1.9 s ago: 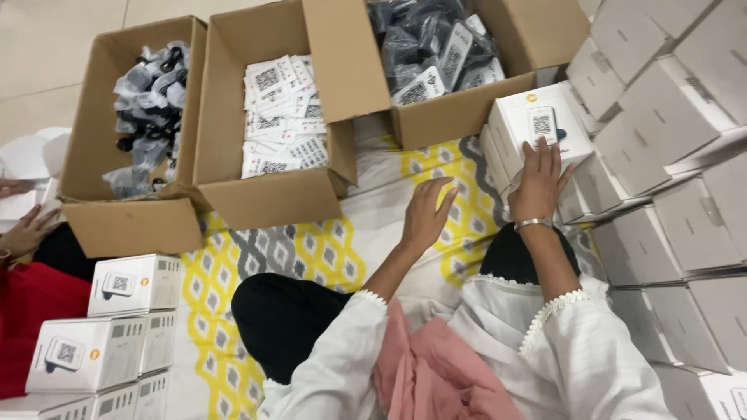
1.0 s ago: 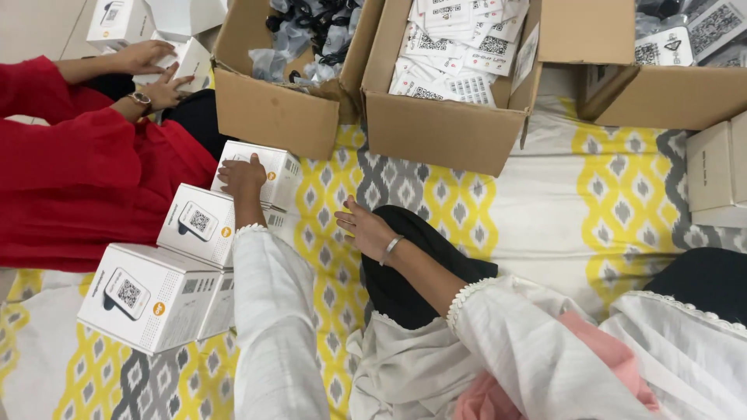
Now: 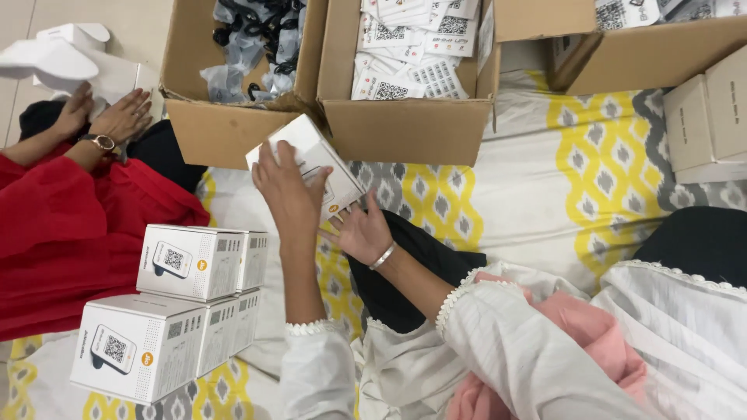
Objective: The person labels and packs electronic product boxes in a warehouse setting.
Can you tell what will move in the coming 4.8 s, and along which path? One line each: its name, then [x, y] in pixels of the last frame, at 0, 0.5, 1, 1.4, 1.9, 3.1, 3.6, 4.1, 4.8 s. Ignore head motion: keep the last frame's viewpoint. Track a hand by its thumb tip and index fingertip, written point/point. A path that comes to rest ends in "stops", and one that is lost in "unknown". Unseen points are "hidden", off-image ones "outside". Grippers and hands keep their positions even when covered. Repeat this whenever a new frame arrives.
white JioVoiceBox product box: [306, 167] [560, 206] [536, 206] [527, 212] [562, 221] [533, 206] [532, 203] [528, 201] [553, 184]
left hand: [333, 174]/[294, 157] [537, 245]/[500, 190] [502, 227]/[488, 231] [482, 230]/[460, 229] [525, 239]/[520, 226] [537, 239]/[521, 225] [531, 239]/[520, 235] [537, 238]/[527, 243] outside
right hand: [372, 188]/[332, 187] [620, 205]/[574, 191] [538, 223]/[578, 178] [552, 214]/[571, 186] [577, 261]/[561, 208] [626, 171]/[669, 136] [531, 238]/[522, 224] [544, 240]/[522, 228] [615, 136]/[615, 125]

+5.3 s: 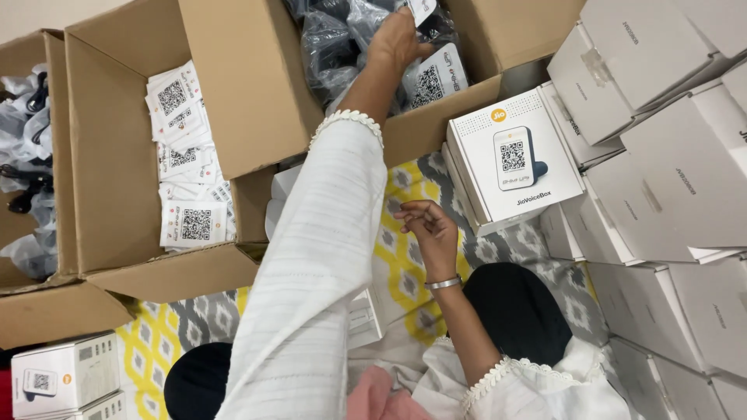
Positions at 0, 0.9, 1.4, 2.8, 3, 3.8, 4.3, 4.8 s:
QR speaker device in plastic wrap: [418, 12] [364, 309] [350, 386] [353, 326] [353, 303] [357, 312] stops
left hand: [407, 50]/[430, 44] [382, 328]/[356, 284] [374, 358]/[337, 322] [338, 299]/[350, 289] [340, 294]/[344, 282] [356, 341]/[337, 302] [331, 337]/[340, 312] [364, 331]/[338, 292]
right hand: [408, 216]/[404, 207] [386, 272]/[379, 261] [347, 414]/[342, 352] [369, 328]/[369, 301] [379, 281]/[372, 278] [402, 319]/[380, 293] [390, 324]/[372, 291] [378, 335]/[365, 283]

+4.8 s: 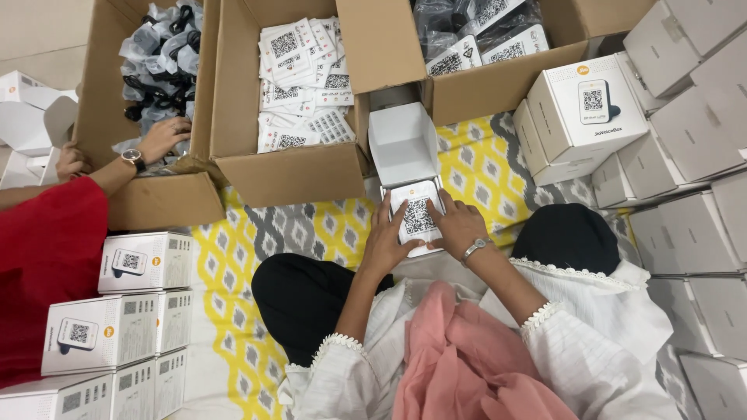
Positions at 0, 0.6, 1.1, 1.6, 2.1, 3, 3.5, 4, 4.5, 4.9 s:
white QR code card: hidden hidden [337, 81] [337, 81] [340, 70] [420, 216] [416, 223] [425, 241] [419, 238] [413, 216]
left hand: [420, 244]/[405, 204] [423, 239]/[406, 196] [340, 160]/[339, 146] [332, 117]/[325, 105] [342, 93]/[345, 92] [409, 243]/[391, 229] [380, 188]/[374, 181] [388, 196]/[387, 195] [402, 215]/[389, 195] [395, 203]/[376, 174]
right hand: [432, 250]/[428, 202] [431, 250]/[434, 205] [361, 188]/[356, 145] [325, 138]/[348, 155] [327, 132]/[345, 148] [420, 220]/[454, 175] [422, 222]/[411, 195] [429, 243]/[421, 214] [426, 234]/[421, 212] [421, 213]/[415, 189]

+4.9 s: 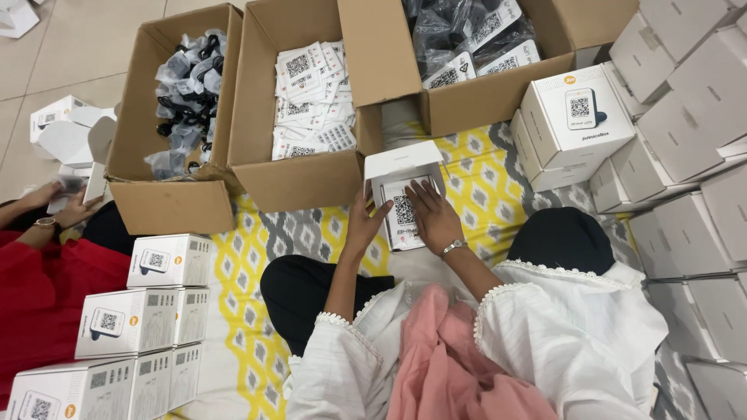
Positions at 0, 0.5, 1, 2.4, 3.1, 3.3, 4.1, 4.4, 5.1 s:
white JioVoiceBox product box: [407, 198] [405, 202] [409, 214] [412, 230] [411, 213] [404, 197] stops
white QR code card: [406, 213] [406, 218] [415, 235] hidden hidden hidden hidden hidden hidden
left hand: [391, 203]/[373, 176] [386, 209]/[373, 185] [383, 228]/[367, 188] [405, 236]/[387, 223] [369, 205]/[374, 192] [376, 190]/[371, 176] [370, 182]/[372, 179] [370, 182]/[372, 178] [357, 179]/[367, 165]
right hand: [415, 212]/[409, 188] [421, 217]/[414, 198] [451, 223]/[452, 207] [428, 229]/[443, 214] [461, 190]/[440, 185] [457, 185]/[445, 175] [393, 203]/[393, 177] [391, 199]/[390, 176] [442, 196]/[437, 180]

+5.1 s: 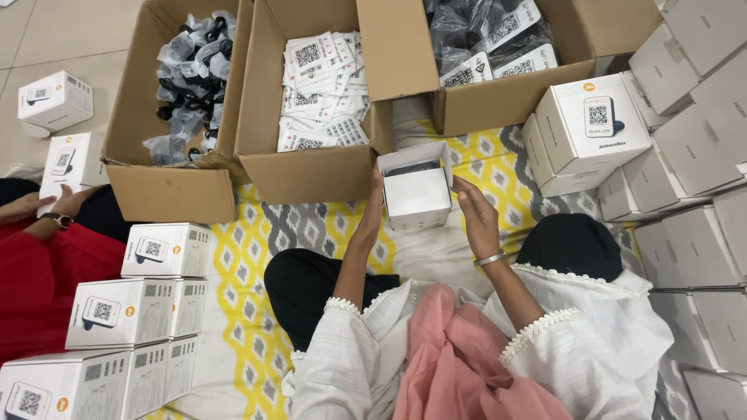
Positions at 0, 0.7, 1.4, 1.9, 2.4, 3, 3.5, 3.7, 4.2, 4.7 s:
white JioVoiceBox product box: [416, 189] [417, 193] [418, 199] [416, 201] [418, 203] [481, 158] [589, 89] [592, 96] [616, 101] [616, 101]
white JioVoiceBox product box: [72, 167] [72, 167] [72, 167] [72, 167] [72, 167] [72, 167] [72, 167] [72, 167] [72, 167] [101, 239]
left hand: [374, 173]/[381, 159] [373, 173]/[381, 170] [385, 190]/[393, 178] [391, 203]/[387, 178] [393, 209]/[390, 188] [463, 170]/[445, 142] [587, 123]/[560, 89] [588, 129]/[563, 91] [374, 170]/[366, 151] [140, 219]/[105, 223]
right hand: [460, 194]/[455, 177] [460, 199]/[455, 187] [460, 200]/[456, 193] [449, 194]/[454, 189] [448, 206]/[458, 183] [503, 202]/[535, 150] [608, 137]/[627, 91] [611, 140]/[634, 95] [432, 179]/[438, 139] [234, 242]/[239, 227]

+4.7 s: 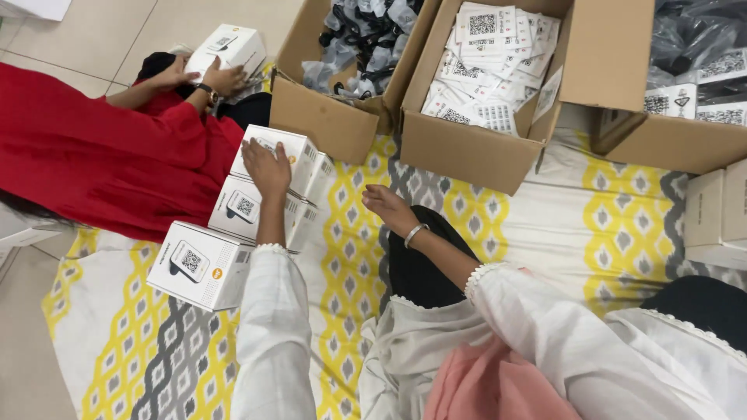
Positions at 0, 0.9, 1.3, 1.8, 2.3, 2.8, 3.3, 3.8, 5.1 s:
white JioVoiceBox product box: [274, 160] [377, 168] [529, 189] [565, 241] [610, 236] [609, 243] [584, 243] [567, 233] [575, 239]
left hand: [279, 145]/[250, 138] [386, 189]/[358, 162] [510, 231]/[492, 212] [531, 255]/[496, 254] [547, 235]/[558, 230] [569, 258]/[566, 250] [559, 269]/[556, 238] [539, 267]/[545, 231] [657, 128]/[657, 125]
right hand: [364, 200]/[367, 185] [444, 181]/[417, 174] [594, 211]/[567, 194] [554, 294]/[567, 228] [567, 281]/[596, 238] [632, 258]/[636, 236] [676, 170]/[674, 178] [561, 270]/[563, 274] [674, 144]/[702, 124]

